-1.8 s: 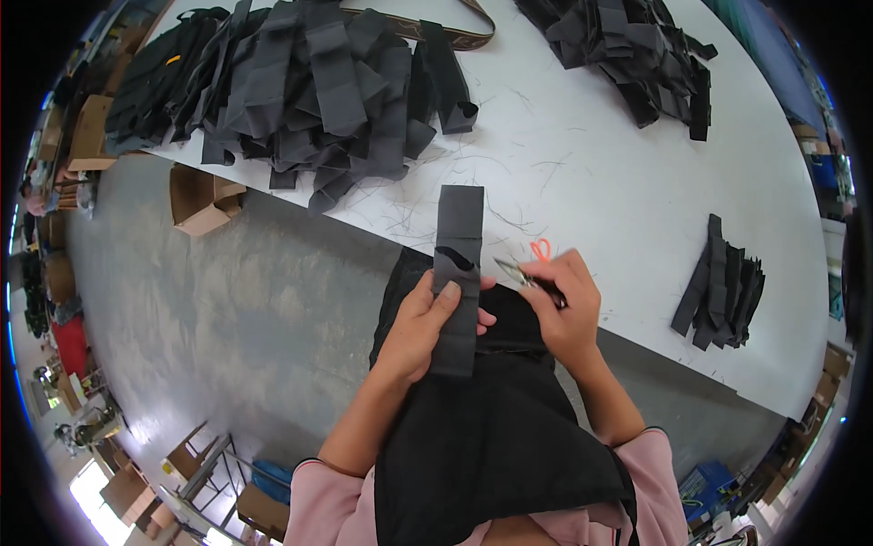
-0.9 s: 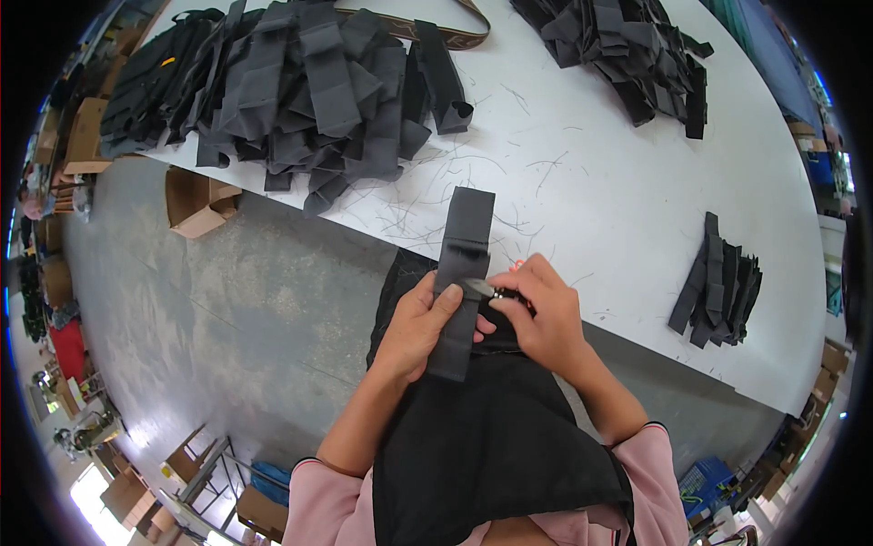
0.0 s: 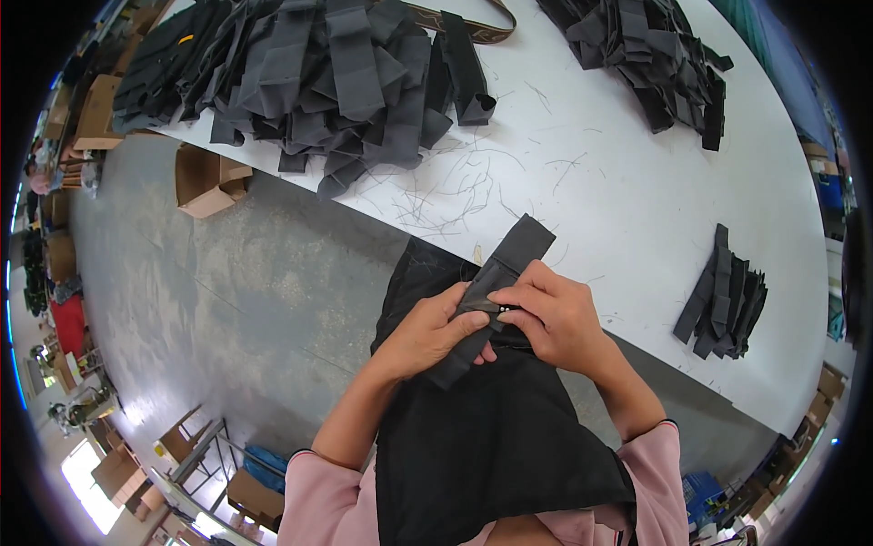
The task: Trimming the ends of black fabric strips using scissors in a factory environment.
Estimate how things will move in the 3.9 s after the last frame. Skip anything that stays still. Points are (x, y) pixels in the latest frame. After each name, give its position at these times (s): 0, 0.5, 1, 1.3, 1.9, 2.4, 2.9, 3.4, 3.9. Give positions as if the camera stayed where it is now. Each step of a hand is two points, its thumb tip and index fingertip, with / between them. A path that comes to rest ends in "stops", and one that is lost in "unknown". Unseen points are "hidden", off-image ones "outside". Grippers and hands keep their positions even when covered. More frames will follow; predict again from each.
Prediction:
thread snips with orange loop: (496, 308) (504, 293) (501, 324) (496, 326) (502, 334) (482, 330) (481, 331) (489, 350) (475, 332)
black fabric strip: (488, 299) (481, 279) (446, 231) (458, 235) (456, 232) (461, 229) (459, 232) (450, 234) (458, 236)
left hand: (486, 313)/(490, 308) (480, 290)/(484, 280) (437, 215)/(453, 216) (447, 218)/(468, 223) (442, 214)/(466, 219) (445, 215)/(468, 218) (443, 218)/(468, 221) (433, 218)/(459, 220) (439, 221)/(466, 222)
right hand: (511, 313)/(502, 297) (513, 301)/(509, 282) (506, 332)/(504, 313) (509, 332)/(504, 316) (508, 340)/(504, 323) (492, 337)/(485, 319) (488, 341)/(482, 320) (500, 353)/(490, 337) (488, 338)/(479, 324)

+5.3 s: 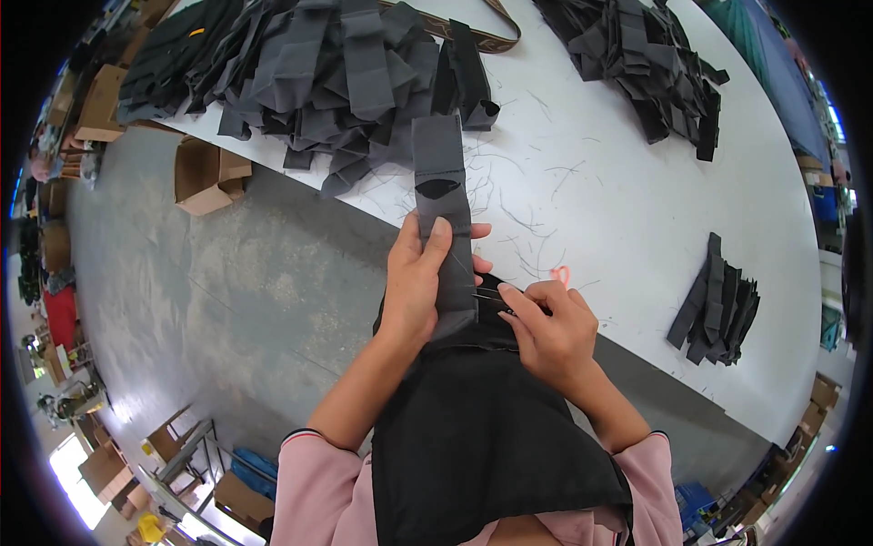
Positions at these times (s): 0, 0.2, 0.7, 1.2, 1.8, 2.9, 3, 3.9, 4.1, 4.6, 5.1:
thread snips with orange loop: (502, 300) (495, 298) (503, 312) (509, 315) (513, 313) (463, 316) (460, 317) (511, 250) (525, 223) (521, 278) (545, 237)
black fabric strip: (449, 227) (451, 226) (453, 234) (450, 232) (454, 237) (443, 244) (444, 247) (478, 265) (483, 251) (481, 245) (503, 276)
left hand: (445, 215)/(456, 215) (447, 217)/(457, 217) (449, 224)/(457, 217) (446, 223)/(455, 217) (450, 227)/(456, 223) (436, 236)/(451, 233) (433, 238)/(450, 234) (462, 254)/(482, 253) (474, 270)/(463, 245) (484, 255)/(489, 247) (501, 290)/(505, 272)
right hand: (515, 309)/(508, 288) (515, 307)/(504, 289) (509, 322)/(510, 296) (506, 324)/(512, 298) (509, 319)/(514, 295) (477, 325)/(475, 308) (475, 325)/(473, 311) (492, 252)/(492, 240) (503, 226)/(504, 233) (516, 254)/(523, 233) (525, 234)/(532, 237)

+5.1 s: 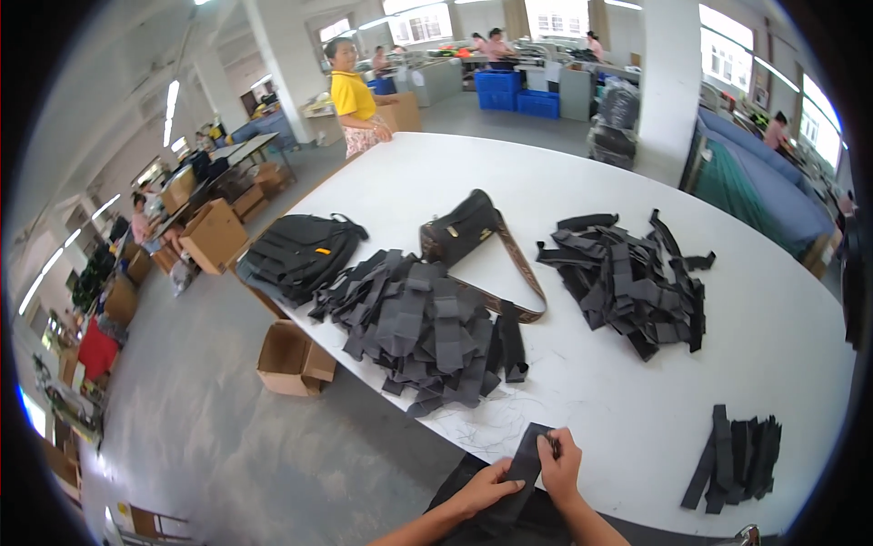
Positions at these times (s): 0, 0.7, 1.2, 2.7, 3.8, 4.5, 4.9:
thread snips with orange loop: (552, 444) (548, 448) (564, 434) (552, 459) (544, 514) (551, 464) (552, 466)
black fabric strip: (524, 471) (513, 474) (516, 464) (508, 463) (512, 450) (522, 456) (524, 460)
left hand: (522, 480)/(527, 471) (522, 465)/(530, 450) (519, 462)/(521, 448) (510, 459)/(516, 448) (508, 414)/(508, 434) (521, 474)/(522, 463) (520, 467)/(516, 463)
right hand: (539, 443)/(544, 444) (528, 449)/(537, 443) (547, 434)/(546, 442) (547, 465)/(552, 452) (531, 502)/(529, 487) (529, 467)/(533, 471) (532, 468)/(533, 470)

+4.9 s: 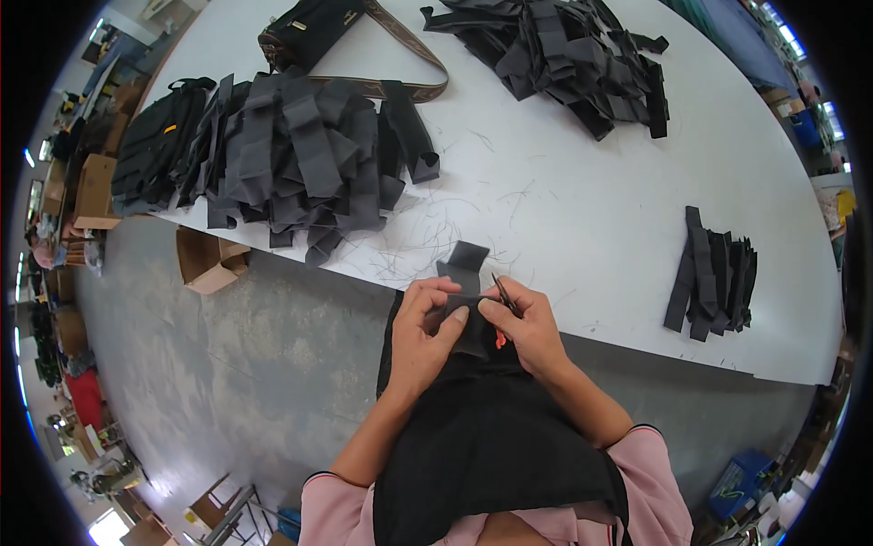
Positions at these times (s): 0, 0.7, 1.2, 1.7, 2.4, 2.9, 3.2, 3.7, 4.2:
thread snips with orange loop: (506, 299) (496, 315) (506, 314) (482, 318) (522, 316) (486, 272) (502, 334) (488, 343) (508, 345)
black fabric strip: (465, 298) (465, 312) (464, 309) (465, 312) (466, 325) (467, 319) (448, 319) stops
left hand: (462, 310)/(455, 304) (458, 310)/(454, 309) (458, 307)/(451, 310) (466, 313)/(455, 315) (463, 309)/(455, 325) (450, 286)/(462, 313) (432, 286)/(441, 316) (435, 290)/(440, 320) (437, 288)/(448, 317)
right hand: (479, 307)/(481, 308) (496, 321)/(500, 298) (504, 319)/(508, 299) (490, 324)/(491, 302) (515, 325)/(519, 303) (475, 276)/(472, 292) (493, 342)/(500, 319) (497, 351)/(498, 331) (501, 354)/(504, 335)

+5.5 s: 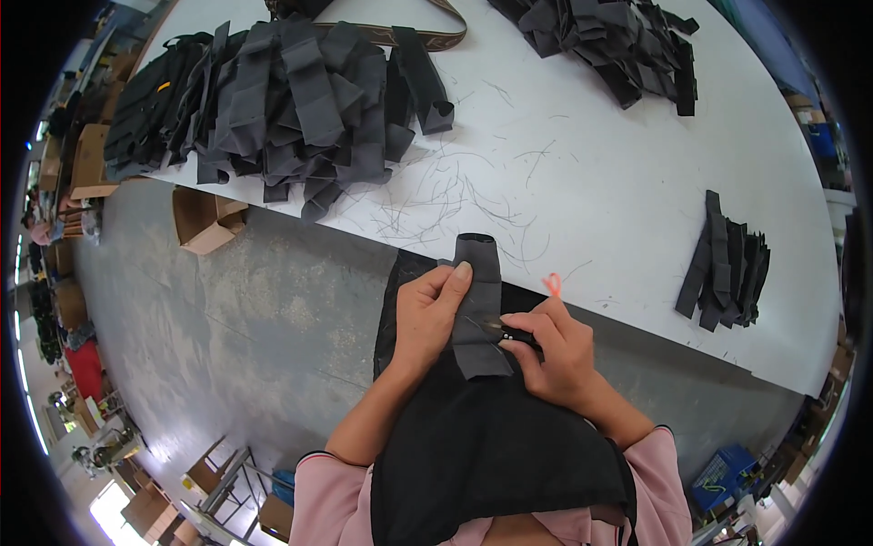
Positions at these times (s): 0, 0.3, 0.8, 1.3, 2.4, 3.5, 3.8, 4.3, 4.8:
thread snips with orange loop: (505, 332) (498, 332) (505, 332) (502, 333) (587, 340) (705, 246) (591, 243) (568, 236) (543, 228)
black fabric strip: (477, 303) (478, 303) (481, 307) (485, 306) (495, 332) (419, 78) stops
black fabric strip: (719, 247) (719, 247) (719, 247) (719, 247) hidden (717, 224) (617, 198) (554, 216) (525, 215)
left hand: (465, 264)/(467, 297) (465, 266)/(465, 300) (473, 268)/(474, 299) (477, 268)/(479, 301) (490, 275)/(489, 305) (355, 97)/(365, 77) (583, 230)/(548, 172) (538, 269)/(531, 214) (521, 270)/(501, 205)
right hand: (512, 337)/(514, 319) (504, 343)/(507, 322) (508, 342)/(508, 318) (509, 343)/(508, 324) (565, 346)/(593, 319) (704, 250)/(712, 253) (574, 249)/(589, 227) (532, 250)/(539, 211) (518, 247)/(515, 214)

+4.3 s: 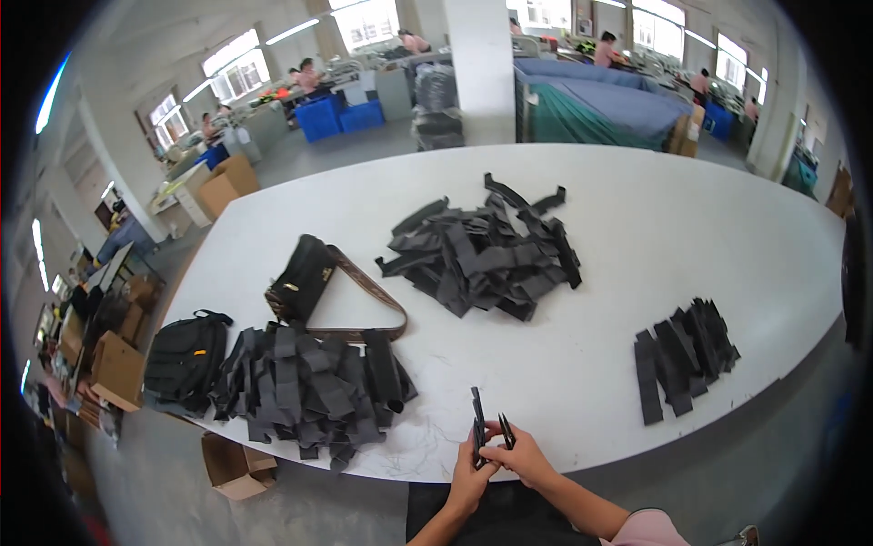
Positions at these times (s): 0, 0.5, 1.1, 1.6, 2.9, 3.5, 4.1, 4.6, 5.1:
thread snips with orange loop: (506, 431) (490, 434) (479, 436) (483, 425) (467, 465) (465, 475) (472, 475) (473, 475) (484, 468)
black fabric strip: (479, 426) (463, 432) (455, 437) (459, 429) (447, 482) (448, 486) (449, 483) (452, 481) (455, 492)
left hand: (499, 460)/(483, 428) (486, 466)/(461, 431) (447, 450)/(441, 435) (447, 440)/(448, 428) (437, 455)/(450, 463) (439, 458)/(450, 467) (440, 458)/(445, 464) (443, 459)/(446, 465) (448, 463)/(461, 475)
right hand: (481, 451)/(484, 425) (476, 453)/(469, 433) (483, 443)/(472, 423) (471, 435)/(469, 417) (477, 473)/(464, 454) (476, 481)/(464, 465) (480, 481)/(471, 461) (481, 483)/(470, 466) (485, 473)/(477, 460)

